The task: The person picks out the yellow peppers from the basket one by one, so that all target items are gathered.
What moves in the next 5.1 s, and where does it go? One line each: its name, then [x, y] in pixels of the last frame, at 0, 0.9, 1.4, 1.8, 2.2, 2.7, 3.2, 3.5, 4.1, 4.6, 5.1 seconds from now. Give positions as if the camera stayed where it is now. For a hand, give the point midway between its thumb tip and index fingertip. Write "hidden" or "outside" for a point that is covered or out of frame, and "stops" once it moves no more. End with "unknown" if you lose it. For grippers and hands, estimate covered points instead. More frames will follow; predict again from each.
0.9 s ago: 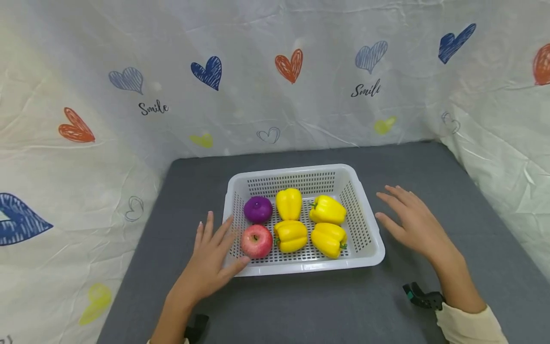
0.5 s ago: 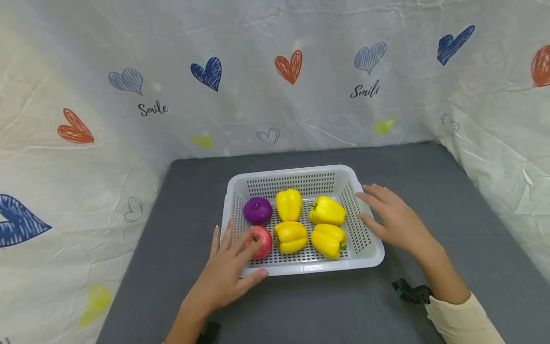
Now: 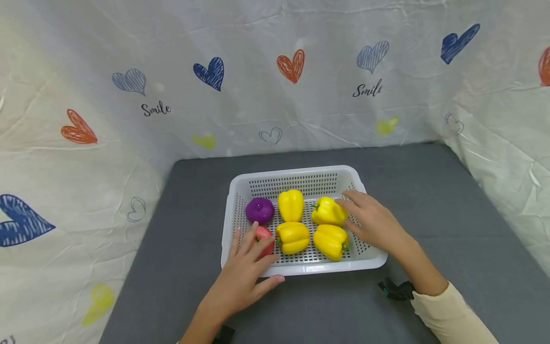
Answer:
yellow bell pepper: [330, 212] [328, 210] [327, 210] [325, 209] [324, 210] [328, 209] [337, 203] [342, 197] [371, 182] [384, 179] [382, 187]
right hand: [339, 213] [317, 215] [320, 216] [319, 215] [321, 216] [327, 216] [338, 210] [347, 203] [374, 183] [386, 181] [382, 187]

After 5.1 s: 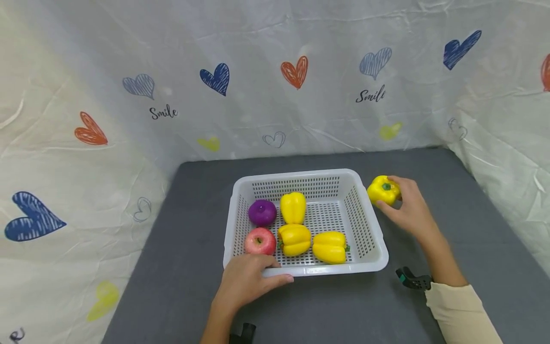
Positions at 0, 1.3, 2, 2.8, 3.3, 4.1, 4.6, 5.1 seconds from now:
yellow bell pepper: [293, 207] [293, 207] [293, 207] [293, 207] [293, 207] [295, 210] [306, 210] [314, 213]
right hand: [384, 191] [380, 191] [344, 180] [309, 199] [295, 204] [291, 206] [294, 213] [300, 221]

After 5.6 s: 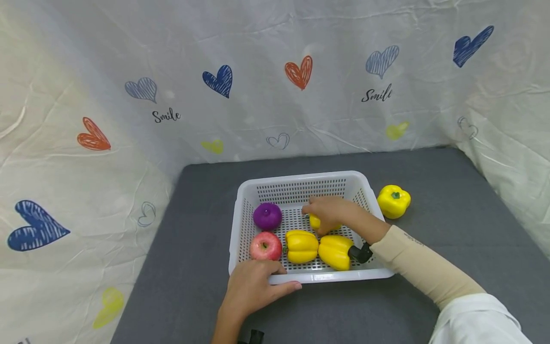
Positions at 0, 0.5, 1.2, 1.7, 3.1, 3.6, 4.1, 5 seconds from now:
yellow bell pepper: [324, 219] [325, 219] [316, 218] [319, 219] [350, 215] [364, 211] [391, 197] [397, 196]
right hand: [307, 226] [307, 219] [306, 219] [310, 221] [335, 209] [352, 208] [384, 193] [394, 186]

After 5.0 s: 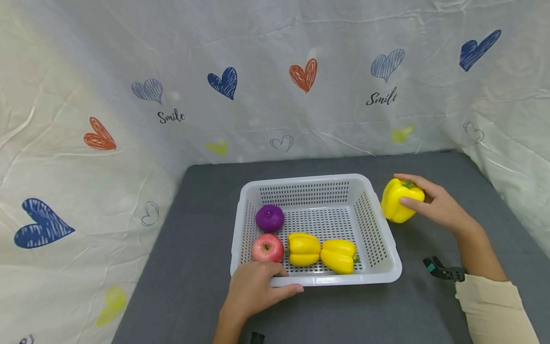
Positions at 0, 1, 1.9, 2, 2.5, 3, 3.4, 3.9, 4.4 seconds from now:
yellow bell pepper: [401, 200] [402, 197] [402, 196] [403, 195] [421, 192] [440, 191] [441, 192] [435, 199] [432, 202]
right hand: [398, 190] [399, 185] [398, 183] [401, 183] [420, 182] [439, 183] [439, 186] [433, 194] [428, 197]

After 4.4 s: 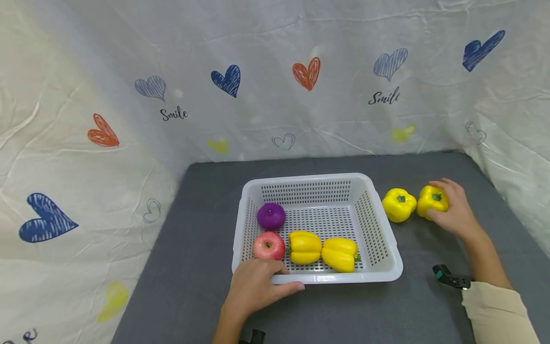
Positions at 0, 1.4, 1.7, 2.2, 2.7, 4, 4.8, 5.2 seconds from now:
yellow bell pepper: [340, 255] [340, 255] [340, 255] [340, 255] [340, 255] [339, 254] [341, 244] [338, 244]
right hand: [430, 197] [426, 201] [430, 199] [426, 197] [387, 202] [328, 252] [331, 240] [328, 247]

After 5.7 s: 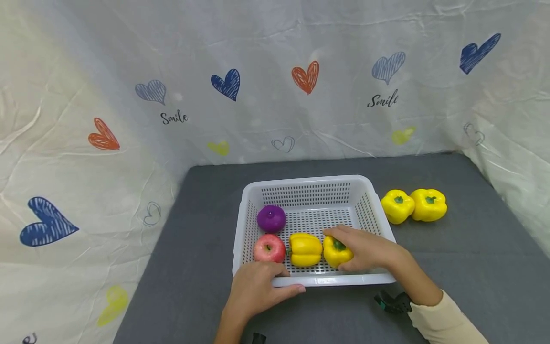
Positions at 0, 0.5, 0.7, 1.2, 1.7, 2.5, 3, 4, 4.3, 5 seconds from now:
yellow bell pepper: [339, 249] [340, 251] [342, 251] [356, 247] [376, 241] [407, 236] [419, 235] [414, 239] stops
right hand: [328, 251] [329, 251] [331, 251] [345, 247] [366, 242] [396, 239] [410, 236] [406, 238] [404, 237] [401, 236]

